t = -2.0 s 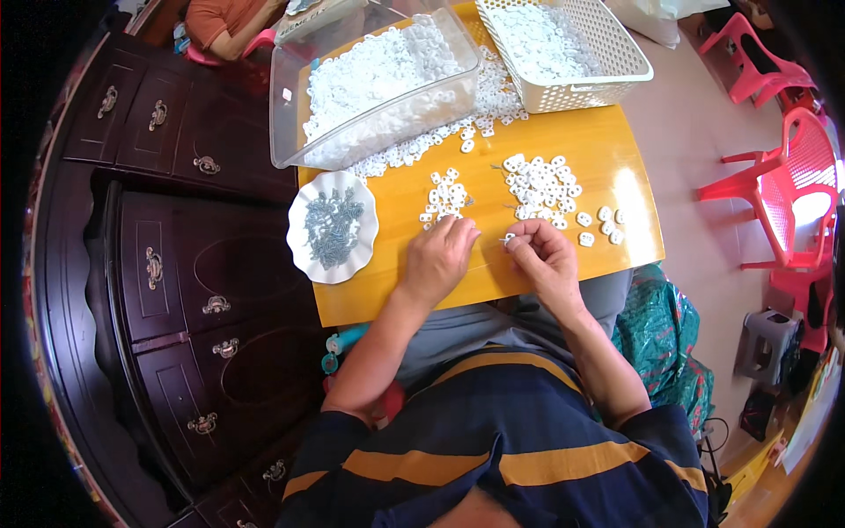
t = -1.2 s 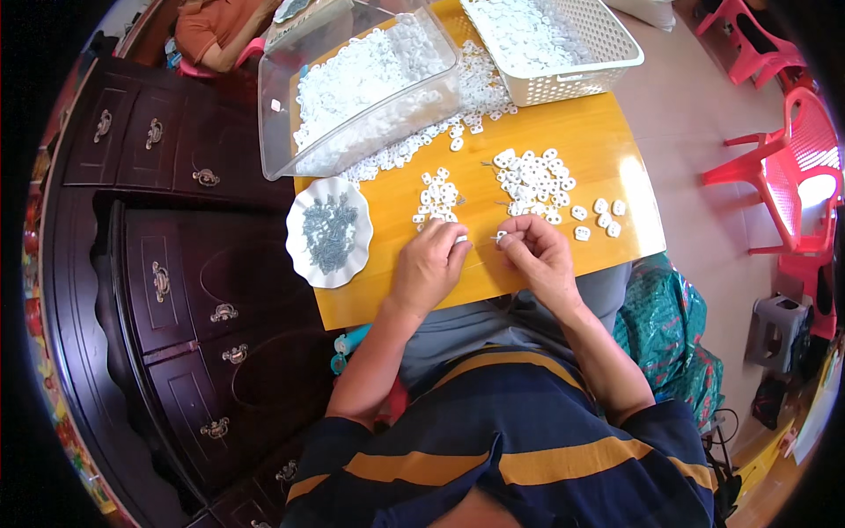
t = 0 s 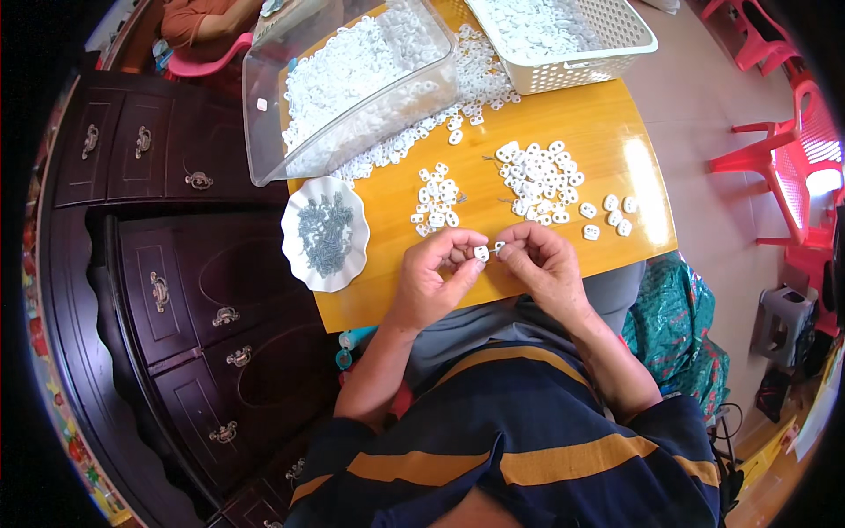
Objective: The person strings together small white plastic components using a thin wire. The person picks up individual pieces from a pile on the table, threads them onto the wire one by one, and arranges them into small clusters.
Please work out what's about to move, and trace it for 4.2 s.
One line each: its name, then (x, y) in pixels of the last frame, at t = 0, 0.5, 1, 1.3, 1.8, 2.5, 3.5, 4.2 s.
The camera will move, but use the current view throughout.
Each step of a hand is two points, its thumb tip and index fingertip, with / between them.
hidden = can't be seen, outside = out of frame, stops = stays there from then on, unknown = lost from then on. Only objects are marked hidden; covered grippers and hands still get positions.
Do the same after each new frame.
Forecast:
white two-hole plastic shell: (481, 252) (488, 256) (497, 248) (499, 253) (504, 255) hidden hidden (632, 233)
left hand: (477, 263)/(480, 244) (483, 262)/(489, 245) (503, 263)/(505, 225) (506, 257)/(507, 226) (513, 256)/(512, 231) (468, 237)/(463, 212) (467, 211)/(464, 207) (482, 249)/(478, 245)
right hand: (502, 251)/(499, 244) (499, 255)/(493, 248) (505, 247)/(498, 248) (511, 244)/(502, 250) (516, 244)/(504, 257) (538, 238)/(545, 246) (594, 213)/(604, 223) (509, 253)/(511, 257)

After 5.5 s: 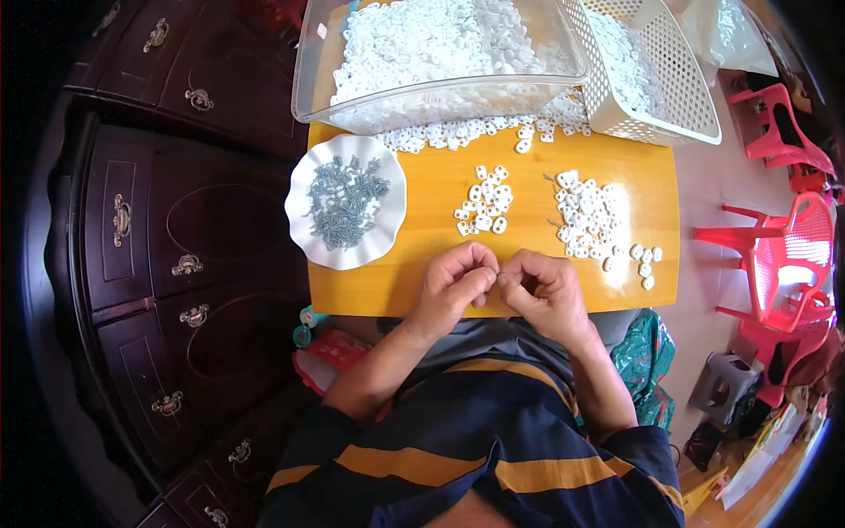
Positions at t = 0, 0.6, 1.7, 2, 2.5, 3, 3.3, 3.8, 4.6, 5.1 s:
small metal spring: (498, 276) hidden (485, 252) (482, 261) (507, 279) (514, 282) (520, 282) (514, 284) hidden hidden
left hand: (490, 273)/(493, 274) (498, 273)/(501, 273) (481, 249)/(484, 257) (478, 255)/(480, 265) (504, 276)/(496, 275) (514, 281)/(505, 278) (517, 284)/(514, 281) (511, 284)/(505, 285) (511, 300)/(506, 299) (490, 291)/(486, 294)
right hand: (505, 279)/(508, 286) (513, 284)/(518, 290) (514, 262)/(521, 262) (524, 220)/(532, 221) (515, 285)/(513, 287) (517, 287)/(518, 288) (525, 284)/(527, 289) (524, 288)/(525, 291) (524, 290)/(525, 300) (528, 255)/(539, 262)

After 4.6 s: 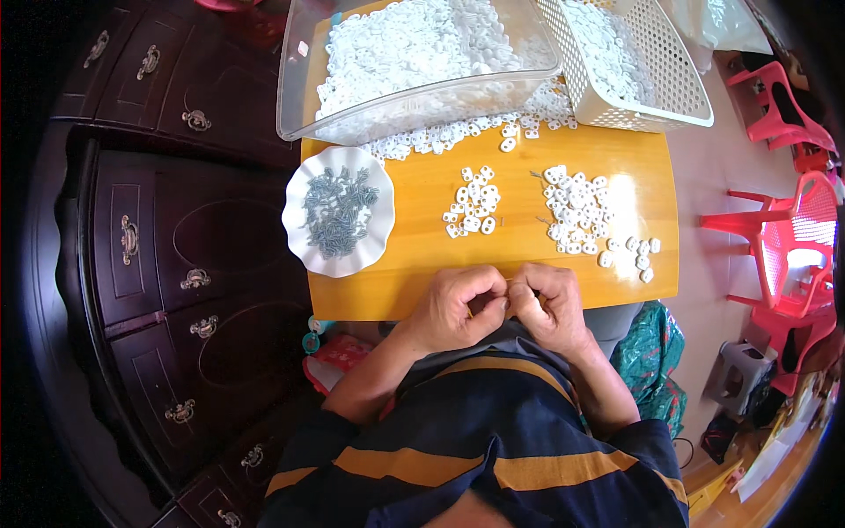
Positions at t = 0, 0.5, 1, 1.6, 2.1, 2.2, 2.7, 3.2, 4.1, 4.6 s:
white two-hole plastic cord lock: (471, 223) (471, 223) (471, 223) (468, 221) (467, 224) (468, 221) (465, 231) (479, 266) (511, 274) (633, 264)
left hand: (502, 300)/(497, 299) (482, 292)/(477, 295) (469, 289)/(465, 294) (464, 289)/(461, 292) (466, 288)/(462, 291) (466, 288)/(462, 290) (466, 287)/(461, 291) (470, 281)/(469, 289) (485, 282)/(482, 289) (468, 279)/(465, 286)
right hand: (515, 289)/(516, 299) (519, 254)/(530, 260) (521, 236)/(528, 234) (477, 235)/(475, 216) (474, 231)/(475, 220) (475, 229)/(478, 220) (481, 227)/(481, 231) (487, 259)/(489, 268) (503, 284)/(492, 278) (631, 274)/(637, 258)

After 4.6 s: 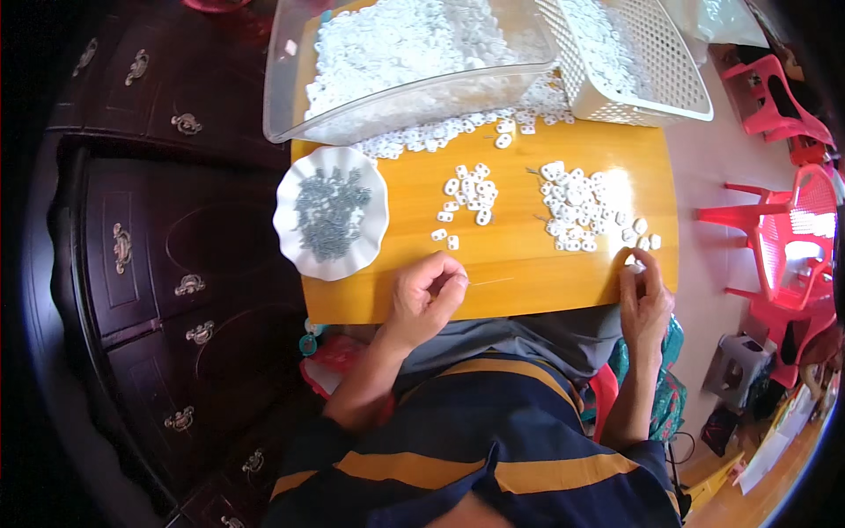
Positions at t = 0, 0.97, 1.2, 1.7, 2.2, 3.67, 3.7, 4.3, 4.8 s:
small white plastic insert: (453, 242) (450, 238) (457, 245) (474, 260) (483, 258) (481, 262) stops
left hand: (462, 279)/(460, 286) (430, 277)/(431, 285) (432, 275)/(432, 282) (458, 268)/(460, 273) (469, 257)/(470, 261) stops
right hand: (629, 270)/(635, 254) (452, 244)/(459, 238) (454, 244)/(464, 238) (478, 260)/(482, 256) (486, 261)/(488, 255) stops

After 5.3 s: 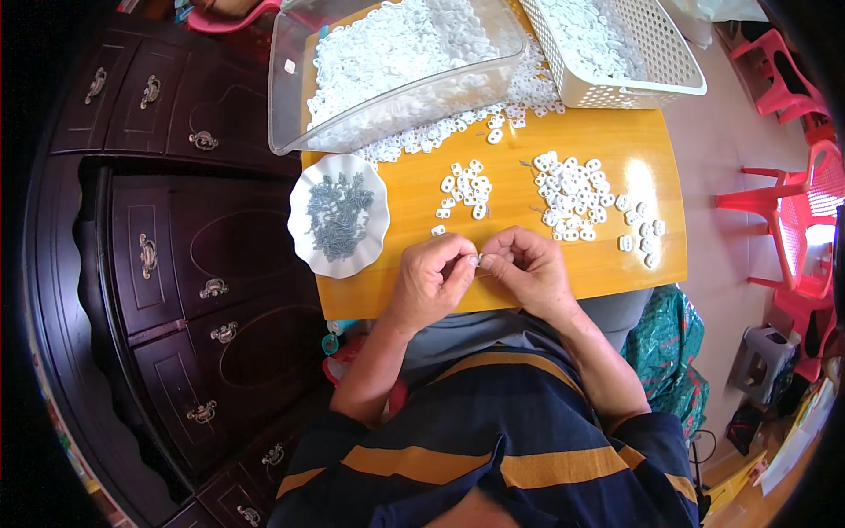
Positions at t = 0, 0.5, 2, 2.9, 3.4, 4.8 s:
small white plastic insert: (479, 260) (482, 252) (508, 258) (508, 258) (549, 229) (523, 248)
white two-hole plastic shell: (479, 211) (479, 211) (479, 216) (477, 222) (545, 288) (515, 237)
small metal spring: (477, 261) (479, 255) (501, 256) (502, 256) hidden hidden
left hand: (471, 259)/(469, 259) (475, 253)/(472, 254) (478, 219)/(473, 209) (474, 229)/(477, 211) (535, 290)/(539, 282) (505, 237)/(505, 223)
right hand: (484, 260)/(487, 255) (489, 252)/(490, 245) (514, 257)/(511, 251) (514, 258)/(511, 252) (557, 231)/(553, 223) (529, 247)/(526, 244)

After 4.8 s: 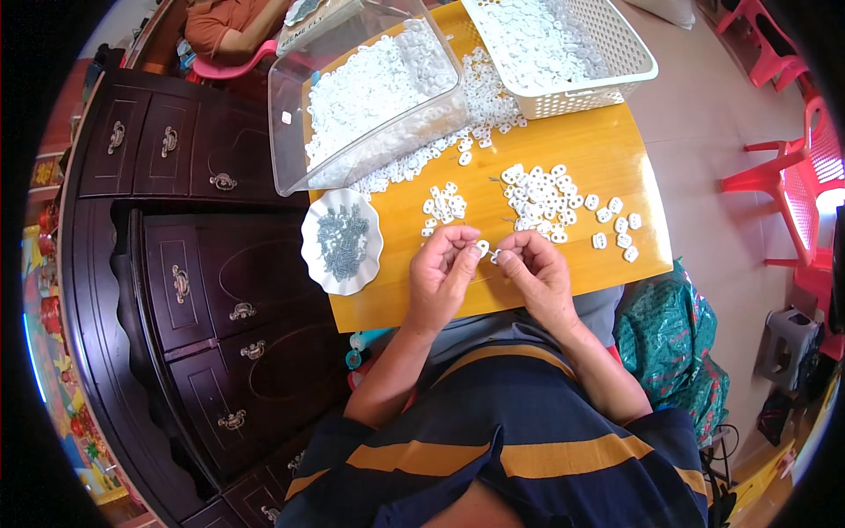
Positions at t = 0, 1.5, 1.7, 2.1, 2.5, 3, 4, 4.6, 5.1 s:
white two-hole plastic shell: (482, 247) (484, 248) (484, 248) (490, 253) (491, 257) (492, 257) (484, 274) (560, 254) (584, 249)
left hand: (477, 248)/(477, 236) (479, 255)/(480, 236) (479, 254)/(482, 237) (484, 259)/(487, 245) (484, 261)/(489, 246) (502, 269)/(497, 242) (488, 282)/(482, 256) (468, 244)/(462, 223) (459, 162)/(456, 156)

